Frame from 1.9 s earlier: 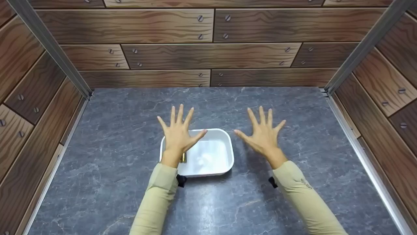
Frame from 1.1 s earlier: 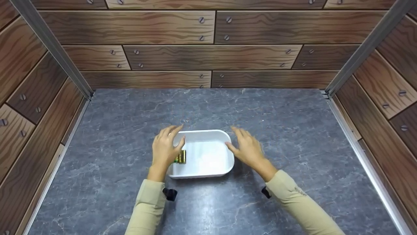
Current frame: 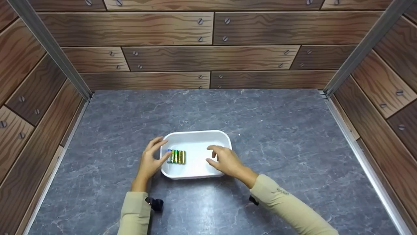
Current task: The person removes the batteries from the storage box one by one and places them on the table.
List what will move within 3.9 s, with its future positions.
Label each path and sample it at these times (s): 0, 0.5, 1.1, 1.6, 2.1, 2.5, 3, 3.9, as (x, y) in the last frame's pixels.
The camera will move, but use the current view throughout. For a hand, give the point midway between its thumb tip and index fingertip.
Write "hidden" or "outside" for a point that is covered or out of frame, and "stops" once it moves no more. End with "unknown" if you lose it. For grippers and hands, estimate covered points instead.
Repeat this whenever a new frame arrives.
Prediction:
right hand: (213, 156) (204, 161) (196, 163) (193, 160) (191, 159) (190, 160) (188, 160) (195, 155)

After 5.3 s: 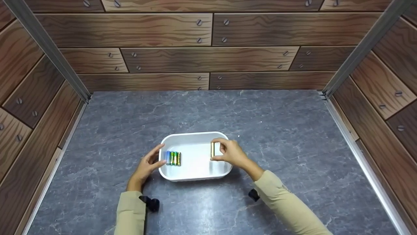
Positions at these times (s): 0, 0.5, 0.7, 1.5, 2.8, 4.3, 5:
gold and black battery: (212, 149) (222, 148) (225, 148) (237, 148) (238, 152) stops
right hand: (216, 153) (226, 152) (229, 152) (240, 152) (242, 155) (235, 147) (217, 153)

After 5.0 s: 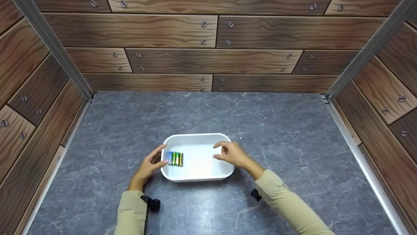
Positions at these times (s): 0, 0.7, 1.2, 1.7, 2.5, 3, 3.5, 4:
right hand: (219, 155) (202, 166) (194, 166) (189, 162) (188, 163) (189, 162) (188, 161) (190, 158)

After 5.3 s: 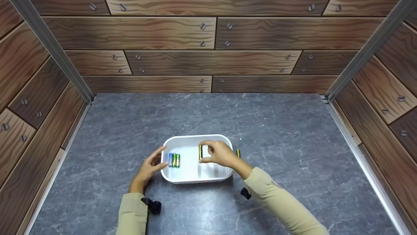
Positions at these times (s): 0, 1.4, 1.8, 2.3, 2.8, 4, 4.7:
gold and black battery: (201, 152) (231, 151) (236, 152) (241, 154) stops
right hand: (205, 156) (235, 154) (240, 156) (246, 158) (247, 158) (247, 157) (241, 151)

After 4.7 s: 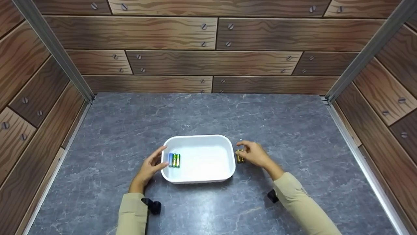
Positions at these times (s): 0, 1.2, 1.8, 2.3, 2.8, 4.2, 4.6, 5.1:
green battery: (179, 161) (179, 161) (179, 161) (179, 161) (179, 161) (184, 159) (187, 158) (192, 157)
right hand: (241, 152) (218, 159) (205, 166) (202, 164) (196, 165) (191, 164) (193, 162) (197, 160)

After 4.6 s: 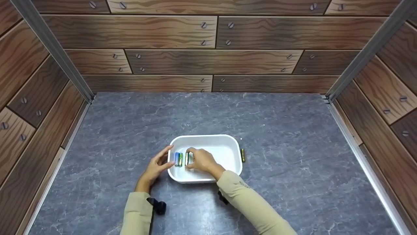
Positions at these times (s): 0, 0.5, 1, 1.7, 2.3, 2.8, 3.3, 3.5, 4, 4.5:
green battery: (187, 159) (191, 157) (197, 155) (205, 152) (215, 148) (225, 147) (233, 148) (238, 148) (244, 150) (247, 154)
right hand: (193, 162) (197, 160) (203, 158) (209, 155) (219, 150) (228, 150) (237, 150) (241, 151) (247, 153) (250, 156)

